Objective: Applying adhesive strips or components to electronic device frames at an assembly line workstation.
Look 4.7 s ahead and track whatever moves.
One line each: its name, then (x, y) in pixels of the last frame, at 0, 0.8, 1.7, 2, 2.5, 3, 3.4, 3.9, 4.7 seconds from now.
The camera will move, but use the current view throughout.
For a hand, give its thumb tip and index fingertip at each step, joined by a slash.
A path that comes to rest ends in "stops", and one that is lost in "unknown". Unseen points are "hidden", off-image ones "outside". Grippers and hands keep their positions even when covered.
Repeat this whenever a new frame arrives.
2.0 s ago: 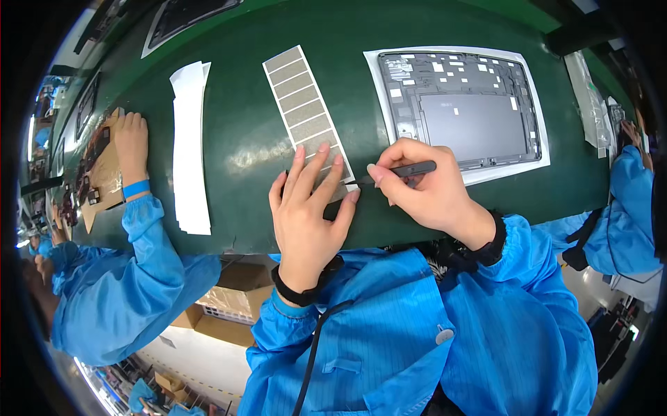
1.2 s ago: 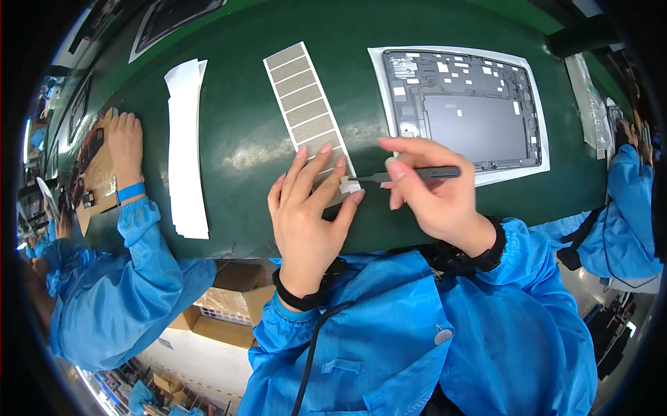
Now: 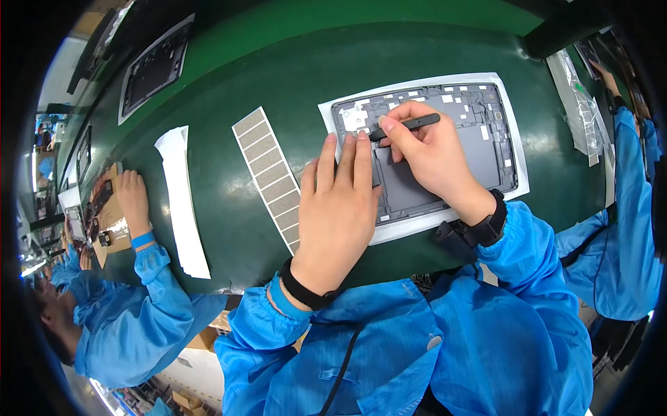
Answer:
black tweezers: (401, 127) (357, 230) (347, 238) (411, 186) (410, 178) (410, 180) (458, 150) (339, 231) (342, 227)
small gray adhesive pad: hidden hidden (311, 247) (354, 201) (363, 195) (364, 193) stops
left hand: (371, 187)/(359, 140) (336, 268)/(325, 236) (342, 264)/(334, 238) (338, 263)/(331, 237) (351, 247)/(345, 225) (405, 241)/(385, 199) (399, 240)/(376, 194) (308, 243)/(278, 207) (311, 242)/(291, 207)
right hand: (382, 122)/(383, 128) (348, 229)/(352, 225) (336, 237)/(333, 227) (401, 180)/(391, 163) (402, 173)/(392, 163) (399, 176)/(391, 169) (476, 135)/(460, 142) (329, 234)/(332, 228) (331, 227)/(324, 217)

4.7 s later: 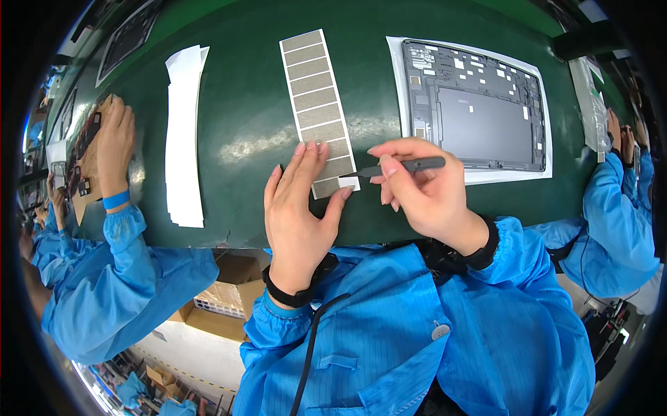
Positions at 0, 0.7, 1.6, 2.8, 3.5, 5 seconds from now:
black tweezers: (394, 168) (421, 163) (562, 142) (594, 154) (569, 136) (552, 129)
gray tablet frame on white liner: (474, 107) (474, 107) (474, 107) (474, 107) (474, 107) outside
small gray adhesive pad: (335, 182) (355, 170) (531, 141) hidden (531, 138) hidden
left hand: (339, 192)/(326, 145) (342, 185)/(330, 142) (505, 179)/(522, 137) (536, 189)/(546, 154) (435, 90)/(405, 80) outside
right hand: (383, 166)/(373, 155) (420, 156)/(412, 131) (562, 136)/(565, 133) (602, 150)/(600, 148) (575, 142)/(567, 133) (541, 144)/(545, 140)

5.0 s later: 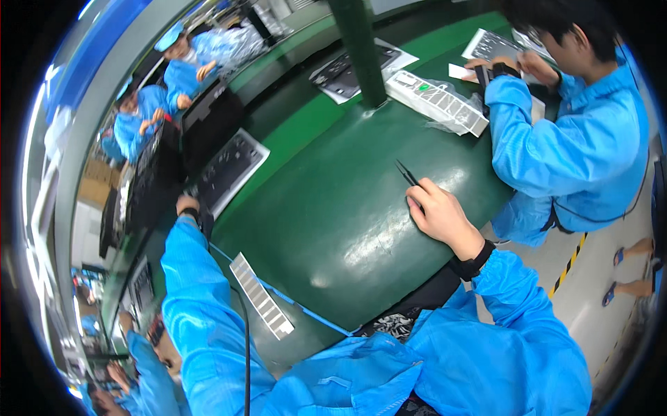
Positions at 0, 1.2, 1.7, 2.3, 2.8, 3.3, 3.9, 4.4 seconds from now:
black tweezers: (411, 179) (440, 173) (408, 179) (358, 252) (313, 299) (313, 300) (313, 241) (313, 238)
sheet of gray adhesive pads: (261, 296) (261, 296) (261, 296) (274, 286) (276, 282) (275, 282) stops
gray tablet frame on white liner: (227, 172) (178, 277) stops
gray tablet frame on white liner: (356, 70) (272, 117) (337, 236) (345, 241) stops
small gray adhesive pad: hidden hidden hidden hidden hidden (305, 317) (299, 263) (299, 262)
left hand: (186, 201)/(181, 200) (209, 154)/(221, 155) (298, 272)/(300, 274) (308, 316)/(290, 296) (316, 315)/(292, 294) (317, 314)/(292, 293) (303, 304)/(285, 291) (306, 285)/(291, 280)
right hand: (411, 200)/(411, 194) (428, 188)/(426, 177) (414, 204)/(405, 189) (368, 256)/(353, 246) (304, 302)/(309, 300) (305, 302)/(304, 298) (303, 239)/(304, 234) (302, 236)/(308, 233)

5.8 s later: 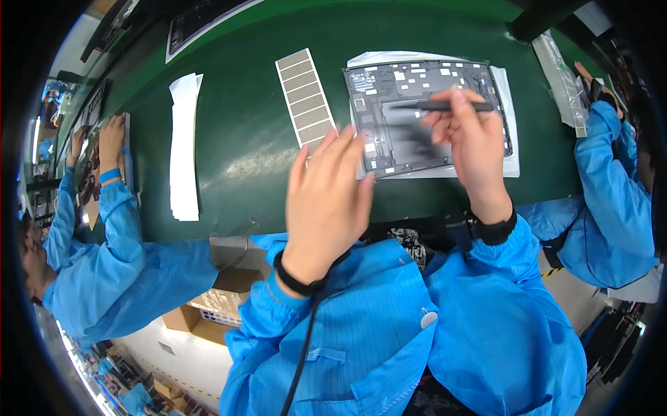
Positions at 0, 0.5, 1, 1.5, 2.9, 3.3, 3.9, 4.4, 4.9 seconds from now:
black tweezers: (443, 106) (358, 163) (355, 161) (409, 136) (407, 130) (411, 145) (367, 164) (369, 164) (515, 118)
small gray adhesive pad: hidden hidden (320, 175) (362, 147) hidden (360, 145) stops
small gray adhesive pad: hidden hidden hidden hidden hidden hidden (325, 178) (326, 176) (472, 111)
left hand: (359, 176)/(346, 130) (325, 183)/(303, 145) (327, 183)/(308, 146) (322, 180)/(308, 146) (390, 186)/(377, 143) (352, 200)/(338, 160) (312, 180)/(321, 145) (309, 179)/(320, 145) (291, 175)/(301, 141)
right hand: (450, 86)/(435, 94) (345, 162)/(348, 162) (342, 155)/(341, 150) (403, 124)/(397, 121) (397, 125)/(398, 123) (402, 133)/(399, 139) (354, 162)/(361, 163) (355, 161)/(351, 151) (516, 110)/(518, 97)

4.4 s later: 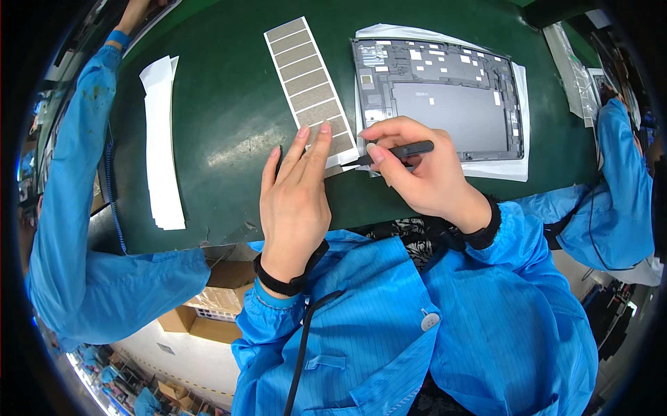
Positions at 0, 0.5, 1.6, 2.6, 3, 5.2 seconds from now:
black tweezers: (388, 155) (536, 110) (542, 134) (583, 135) (542, 118) (517, 109)
small gray adhesive pad: (337, 170) (492, 99) (515, 132) hidden hidden hidden
left hand: (313, 171)/(326, 131) (293, 168)/(305, 127) (487, 172)/(501, 139) (507, 176)/(519, 140) (516, 178)/(523, 142) outside
right hand: (371, 151)/(365, 140) (538, 103)/(538, 89) (537, 127)/(541, 121) (587, 127)/(582, 121) (537, 120)/(534, 108) (507, 134)/(515, 120)

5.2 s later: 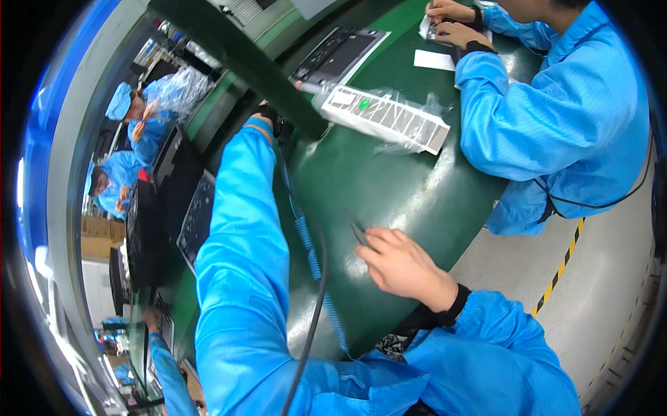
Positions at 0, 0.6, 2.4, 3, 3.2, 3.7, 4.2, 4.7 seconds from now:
black tweezers: (362, 236) (362, 231) hidden hidden (271, 361) (290, 366) stops
gray tablet frame on white liner: (339, 57) (301, 81) (303, 296) stops
left hand: (303, 82)/(289, 87) (262, 118)/(264, 110) (225, 415)/(214, 395) outside outside (292, 376)/(276, 362) (310, 377)/(278, 362) (310, 376)/(279, 361)

